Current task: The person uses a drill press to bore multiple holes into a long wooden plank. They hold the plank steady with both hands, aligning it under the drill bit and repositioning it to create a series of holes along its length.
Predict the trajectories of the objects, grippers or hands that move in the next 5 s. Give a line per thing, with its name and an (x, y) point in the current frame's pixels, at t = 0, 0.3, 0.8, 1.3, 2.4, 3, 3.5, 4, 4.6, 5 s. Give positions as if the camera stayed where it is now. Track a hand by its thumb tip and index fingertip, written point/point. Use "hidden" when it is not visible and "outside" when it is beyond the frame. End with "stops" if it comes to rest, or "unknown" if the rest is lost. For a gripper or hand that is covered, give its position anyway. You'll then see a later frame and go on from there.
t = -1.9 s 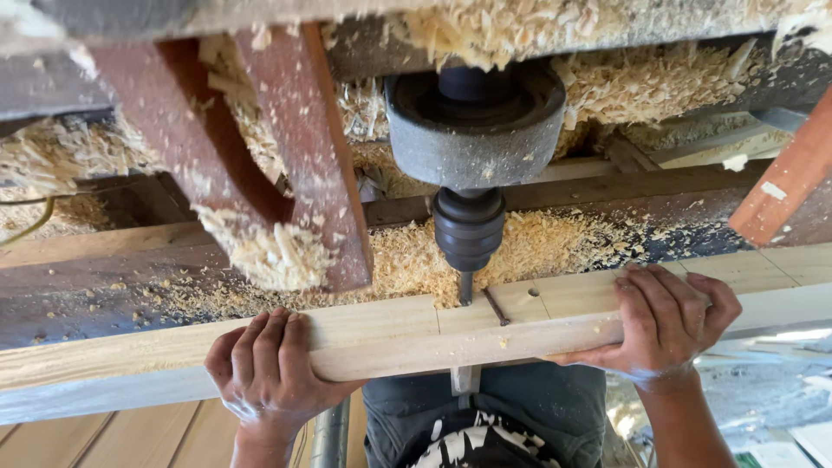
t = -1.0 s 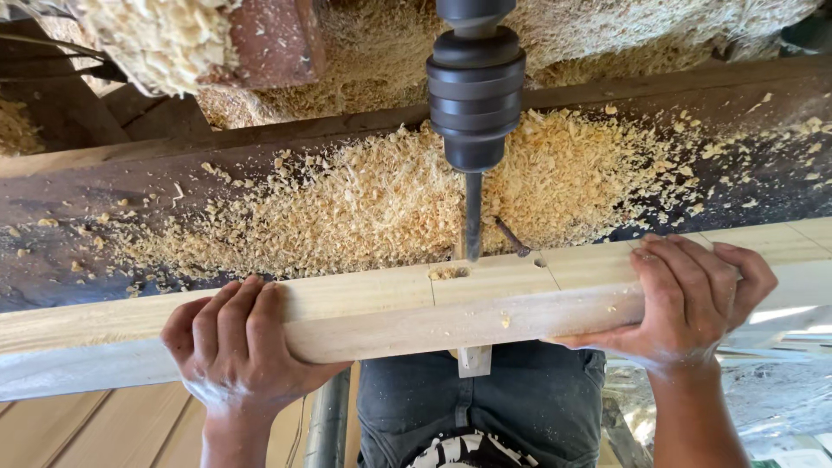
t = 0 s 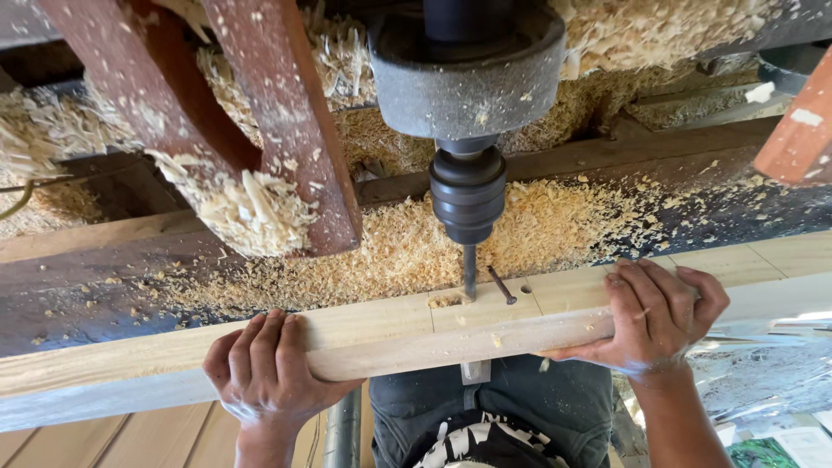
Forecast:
long pale wooden plank: (433, 333) (433, 330) (431, 321) (429, 325) (426, 329) (423, 330) (424, 324) (419, 316) (419, 307) (423, 311)
left hand: (371, 353)/(293, 324) (368, 351)/(287, 319) (369, 348)/(286, 308) (371, 347)/(293, 316) (368, 344)/(290, 317) (362, 351)/(282, 320) (360, 348)/(278, 315) (358, 339)/(274, 306) (359, 343)/(280, 302) (366, 342)/(285, 301)
right hand: (545, 351)/(612, 288) (545, 347)/(618, 282) (547, 338)/(613, 275) (531, 346)/(602, 284) (532, 342)/(599, 291) (534, 345)/(601, 286) (538, 338)/(609, 276) (537, 331)/(606, 265) (528, 325)/(600, 265) (526, 332)/(597, 272)

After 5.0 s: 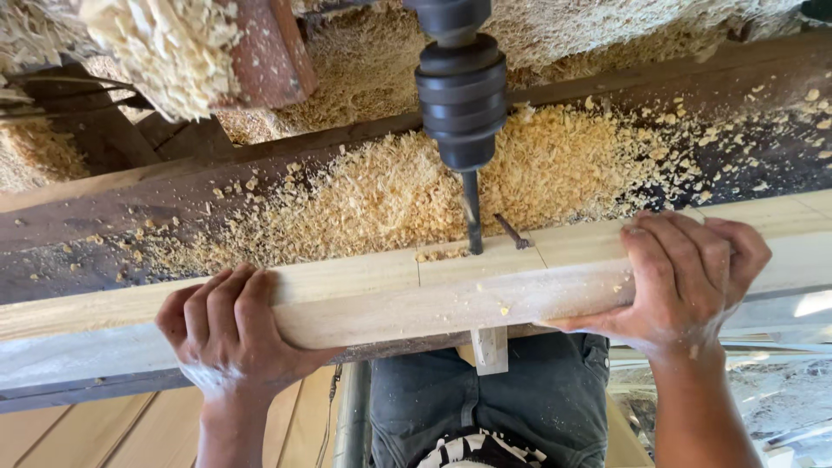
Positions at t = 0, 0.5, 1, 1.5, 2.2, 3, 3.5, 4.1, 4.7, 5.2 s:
long pale wooden plank: (420, 291) (423, 297) (414, 301) (414, 298) (407, 291) (401, 279) (405, 293) (404, 295) (397, 293) (393, 280)
left hand: (355, 328)/(264, 281) (352, 318)/(265, 281) (345, 321)/(261, 290) (340, 323)/(255, 288) (340, 320)/(246, 283) (330, 317)/(241, 277) (339, 319)/(253, 283) (334, 318)/(252, 286) (331, 326)/(241, 286) (326, 315)/(233, 272)
right hand: (543, 316)/(627, 241) (545, 317)/(623, 252) (547, 318)/(622, 253) (550, 320)/(629, 247) (545, 305)/(628, 226) (536, 301)/(624, 225) (545, 319)/(626, 250) (544, 318)/(631, 244) (546, 311)/(633, 232) (545, 297)/(634, 217)

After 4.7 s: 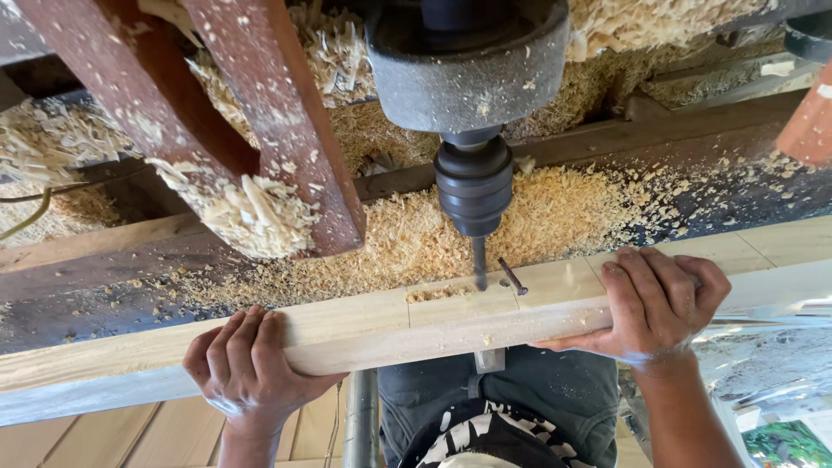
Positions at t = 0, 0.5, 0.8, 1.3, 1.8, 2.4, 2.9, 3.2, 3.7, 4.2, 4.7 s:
long pale wooden plank: (410, 326) (406, 318) (403, 317) (402, 336) (399, 327) (401, 332) (400, 331) (393, 330) (396, 324) (388, 325) (393, 338)
right hand: (535, 340)/(608, 276) (534, 331)/(610, 265) (530, 330)/(605, 262) (519, 354)/(586, 291) (516, 343)/(587, 285) (525, 340)/(594, 278) (523, 339)/(595, 274) (522, 335)/(589, 269) (525, 328)/(595, 261) (523, 337)/(592, 270) (509, 349)/(576, 295)

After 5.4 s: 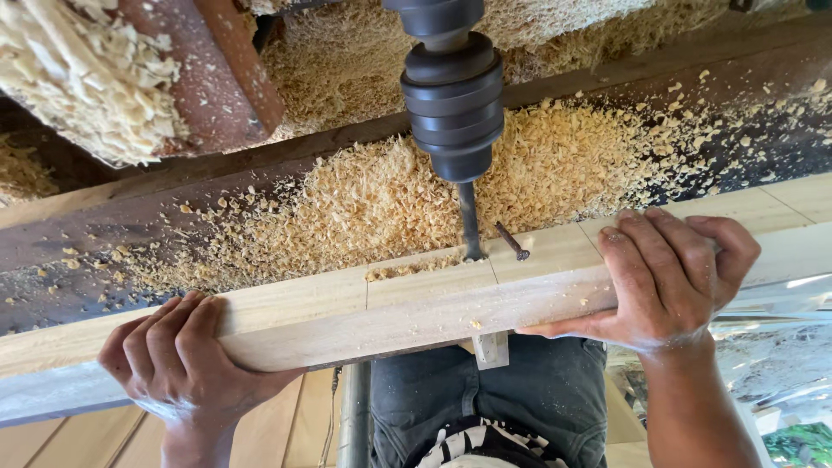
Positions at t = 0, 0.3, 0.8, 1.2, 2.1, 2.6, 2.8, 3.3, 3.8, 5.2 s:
long pale wooden plank: (367, 311) (366, 307) (366, 303) (376, 322) (373, 312) (371, 307) (377, 314) (379, 314) (376, 301) (385, 310)
left hand: (318, 346)/(215, 313) (315, 341)/(212, 309) (308, 345)/(206, 310) (320, 348)/(225, 323) (314, 332)/(216, 311) (313, 343)/(207, 309) (316, 338)/(219, 313) (316, 328)/(219, 310) (316, 333)/(212, 302) (323, 329)/(225, 308)
right hand: (521, 320)/(604, 242) (520, 317)/(610, 236) (528, 315)/(619, 233) (520, 338)/(606, 260) (534, 325)/(620, 241) (531, 322)/(622, 236) (530, 332)/(619, 252) (535, 325)/(618, 249) (539, 320)/(631, 234) (539, 327)/(633, 248)

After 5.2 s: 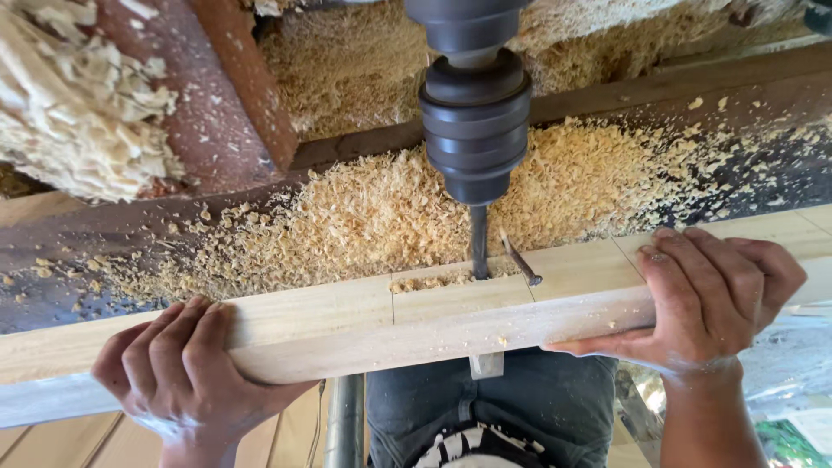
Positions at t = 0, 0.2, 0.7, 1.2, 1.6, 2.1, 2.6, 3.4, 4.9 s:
long pale wooden plank: (394, 324) (404, 329) (399, 315) (411, 335) (407, 324) (405, 318) (411, 314) (430, 329) (424, 315)
left hand: (327, 342)/(223, 319) (331, 340)/(230, 319) (330, 336)/(221, 314) (338, 348)/(242, 324) (335, 338)/(233, 315) (336, 342)/(227, 309) (340, 327)/(235, 306) (356, 343)/(259, 318) (349, 337)/(247, 304)
right hand: (550, 344)/(650, 267) (554, 350)/(650, 278) (563, 332)/(663, 254) (558, 356)/(647, 283) (561, 345)/(657, 269) (567, 340)/(665, 261) (566, 333)/(667, 256) (569, 352)/(658, 283) (573, 329)/(668, 259)

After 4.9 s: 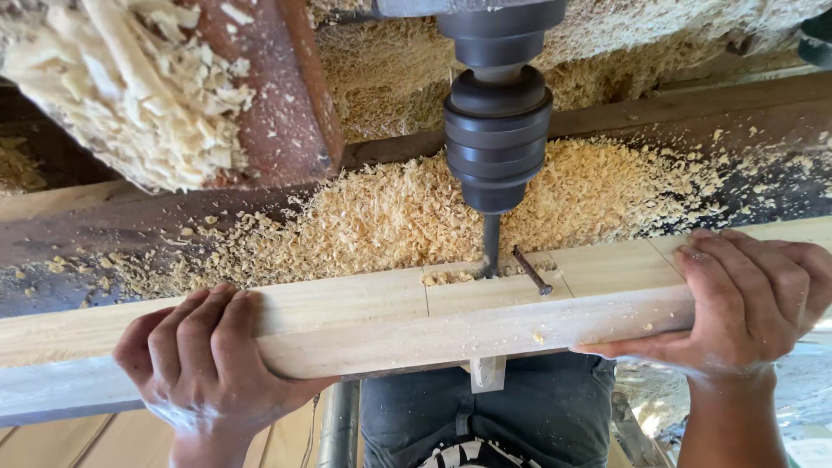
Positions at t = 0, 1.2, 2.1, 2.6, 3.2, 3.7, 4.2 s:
long pale wooden plank: (429, 317) (443, 292) (444, 312) (452, 321) (460, 309) (472, 335) (475, 324)
left hand: (350, 338)/(245, 301) (363, 337)/(253, 292) (365, 327)/(262, 299) (373, 337)/(271, 307) (378, 328)/(268, 292) (398, 355)/(302, 322) (392, 332)/(301, 304)
right hand: (584, 335)/(686, 265) (607, 320)/(721, 234) (598, 332)/(713, 250) (605, 342)/(706, 275) (620, 332)/(735, 246) (608, 362)/(690, 297) (610, 345)/(708, 272)

